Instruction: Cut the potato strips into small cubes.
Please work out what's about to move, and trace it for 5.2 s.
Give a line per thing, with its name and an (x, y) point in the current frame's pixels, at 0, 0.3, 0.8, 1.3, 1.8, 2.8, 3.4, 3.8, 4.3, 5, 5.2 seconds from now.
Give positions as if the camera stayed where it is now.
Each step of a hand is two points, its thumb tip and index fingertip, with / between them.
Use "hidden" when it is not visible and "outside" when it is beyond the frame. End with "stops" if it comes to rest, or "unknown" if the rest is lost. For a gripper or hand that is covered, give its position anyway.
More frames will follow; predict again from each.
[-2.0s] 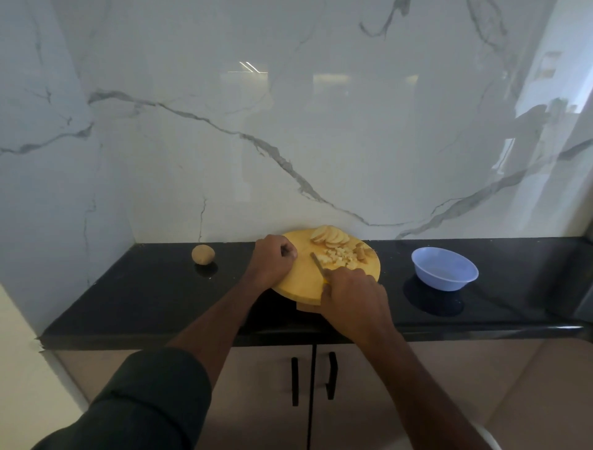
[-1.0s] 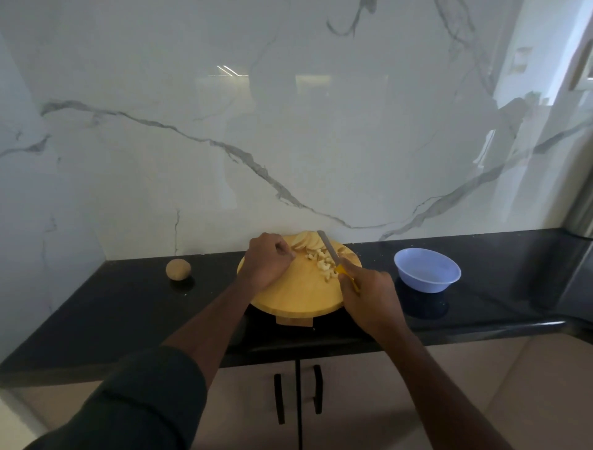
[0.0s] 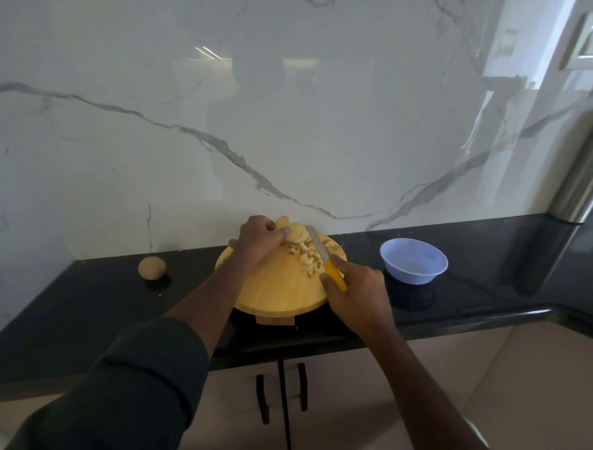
yellow-handled knife: (327, 263) (351, 276) (356, 301) (357, 295) (317, 279) (284, 279) (295, 300) (290, 284) (280, 281) (298, 286) (283, 283)
round potato slice: (283, 224) (279, 226) (287, 234) (285, 236) (277, 267) (269, 267) (274, 271) (274, 269) (270, 270) (273, 272) (267, 272)
left hand: (288, 225)/(278, 231) (284, 228)/(274, 233) (290, 238)/(276, 239) (292, 242)/(282, 238) (288, 273)/(286, 260) (277, 274)/(284, 249) (275, 277)/(286, 267) (275, 277)/(277, 245) (275, 275)/(284, 266) (277, 281)/(279, 250) (271, 279)/(271, 251)
right hand: (323, 270)/(334, 245) (355, 286)/(350, 263) (361, 309)/(348, 307) (363, 305)/(359, 310) (316, 285)/(316, 259) (286, 287)/(283, 277) (298, 311)/(290, 297) (294, 290)/(286, 271) (285, 290)/(280, 281) (302, 291)/(294, 280) (283, 288)/(278, 269)

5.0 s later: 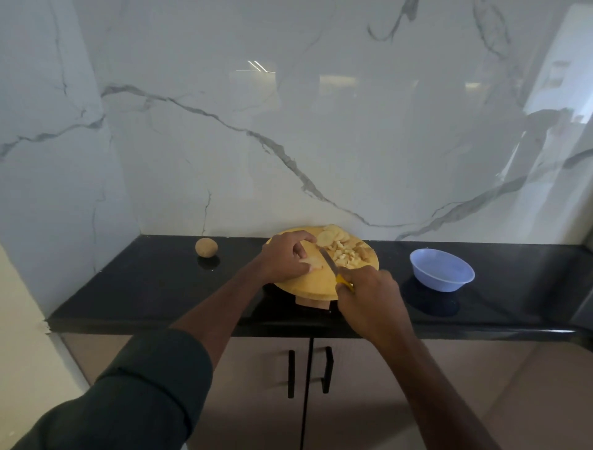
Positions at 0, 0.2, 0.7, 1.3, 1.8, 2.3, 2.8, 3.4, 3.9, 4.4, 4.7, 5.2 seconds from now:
yellow-handled knife: (337, 274) (324, 270) (319, 270) (330, 288) (319, 269) (314, 269) (318, 278) (351, 278) (347, 281) (339, 280) (332, 277) (323, 266)
left hand: (317, 269)/(320, 244) (311, 267)/(312, 244) (309, 268)/(319, 248) (310, 268)/(318, 260) (308, 268)/(306, 249) (304, 265)/(307, 251) (305, 265)/(309, 249) (310, 264)/(323, 250) (325, 261)/(320, 257) (316, 263)/(313, 259) (318, 262)/(308, 257) (316, 256)/(306, 261)
right hand: (341, 278)/(333, 269) (324, 274)/(320, 259) (320, 275)/(316, 265) (334, 292)/(327, 278) (319, 271)/(315, 255) (315, 272)/(313, 264) (320, 284)/(315, 275) (353, 282)/(350, 262) (347, 285)/(346, 267) (339, 283)/(335, 269) (334, 278)/(329, 268) (324, 269)/(321, 258)

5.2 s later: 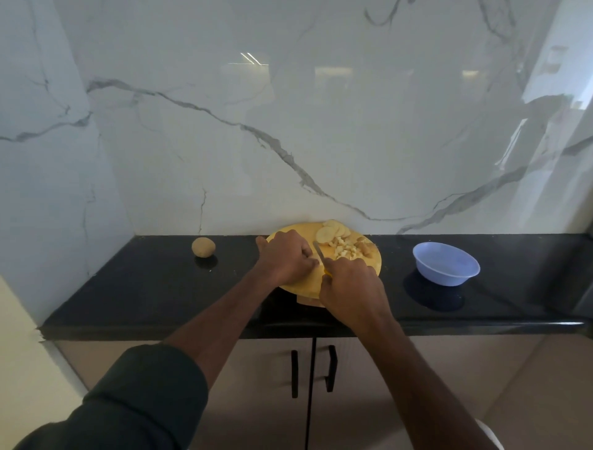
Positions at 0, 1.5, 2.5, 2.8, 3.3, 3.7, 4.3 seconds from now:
yellow-handled knife: (324, 264) (320, 262) (337, 276) (323, 267) (317, 270) (322, 279) (323, 279)
round potato slice: (316, 258) (312, 258) (316, 260) (310, 260) (309, 259) (311, 261) (303, 259)
left hand: (317, 253)/(307, 258) (311, 260)/(309, 262) (313, 260)/(313, 256) (302, 261)/(311, 259) (308, 261)/(311, 258) (311, 260)/(312, 259) (298, 251)/(299, 249)
right hand: (326, 267)/(322, 255) (323, 265)/(317, 256) (336, 279)/(331, 266) (322, 270)/(319, 257) (317, 274)/(315, 265) (324, 286)/(325, 287) (324, 282)/(320, 270)

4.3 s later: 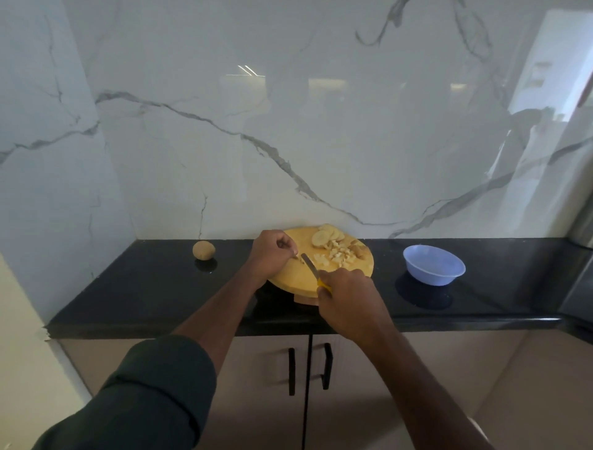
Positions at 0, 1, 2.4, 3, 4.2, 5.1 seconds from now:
yellow-handled knife: (319, 278) (312, 270) (310, 278) (309, 267) (303, 274) (321, 272)
right hand: (319, 280)/(316, 270) (310, 274)/(310, 265) (311, 285)/(307, 276) (308, 269)/(306, 256) (302, 282)/(305, 281) (321, 275)/(321, 267)

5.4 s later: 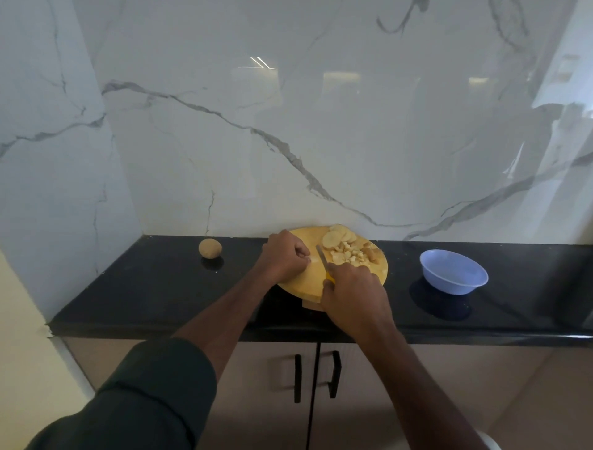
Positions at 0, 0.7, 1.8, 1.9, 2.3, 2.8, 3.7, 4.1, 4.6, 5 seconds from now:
yellow-handled knife: (327, 270) (324, 276) (314, 271) (317, 277) (344, 275) (340, 275) (350, 264) (368, 255) (367, 258) (363, 257)
round potato slice: (313, 260) (311, 258) (309, 261) (309, 260) (321, 259) (337, 261) hidden hidden hidden hidden
round potato slice: (332, 239) (332, 239) (332, 239) (332, 239) (332, 239) (332, 239) (332, 239) (333, 236) (330, 231) (302, 252)
left hand: (305, 260)/(310, 258) (309, 258)/(309, 256) (299, 257)/(302, 263) (299, 257)/(303, 262) (312, 254)/(315, 252) (310, 256)/(309, 248) (313, 242)/(321, 244) (343, 234)/(322, 244) (335, 230)/(324, 234) (311, 263)/(309, 248)
right hand: (327, 274)/(327, 266) (327, 282)/(324, 275) (314, 280)/(316, 284) (316, 284)/(317, 285) (346, 278)/(341, 261) (341, 284)/(338, 273) (353, 269)/(349, 251) (368, 267)/(373, 243) (366, 269)/(372, 246) (363, 271)/(368, 246)

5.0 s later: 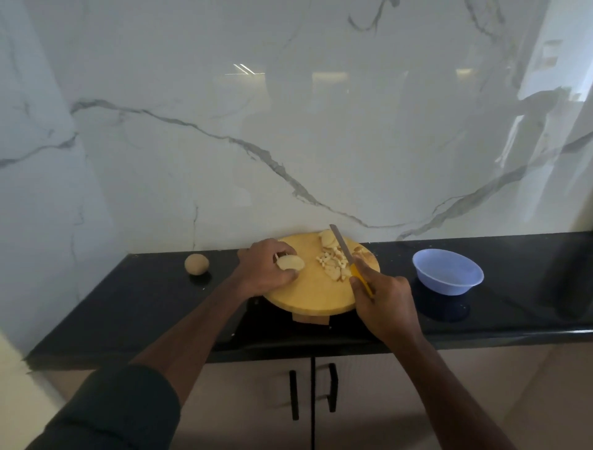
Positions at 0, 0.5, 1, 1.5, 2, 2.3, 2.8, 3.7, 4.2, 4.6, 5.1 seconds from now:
yellow-handled knife: (352, 264) (317, 275) (310, 278) (308, 277) (309, 279) (321, 294) (306, 273) (325, 300) (301, 274) (298, 276) (316, 300)
left hand: (300, 273)/(298, 257) (303, 274)/(299, 247) (305, 274)/(307, 246) (302, 270)/(309, 252) (303, 269)/(311, 262) (305, 268)/(310, 259) (304, 274)/(297, 243) (304, 275)/(303, 259) (294, 274)/(289, 253) (296, 275)/(296, 251) (296, 275)/(301, 262)
right hand: (353, 279)/(357, 252) (317, 278)/(315, 256) (311, 278)/(306, 260) (312, 279)/(305, 267) (313, 285)/(310, 280) (324, 301)/(318, 290) (307, 277)/(303, 262) (328, 300)/(318, 282) (302, 278)/(299, 263) (302, 278)/(298, 269) (317, 303)/(308, 284)

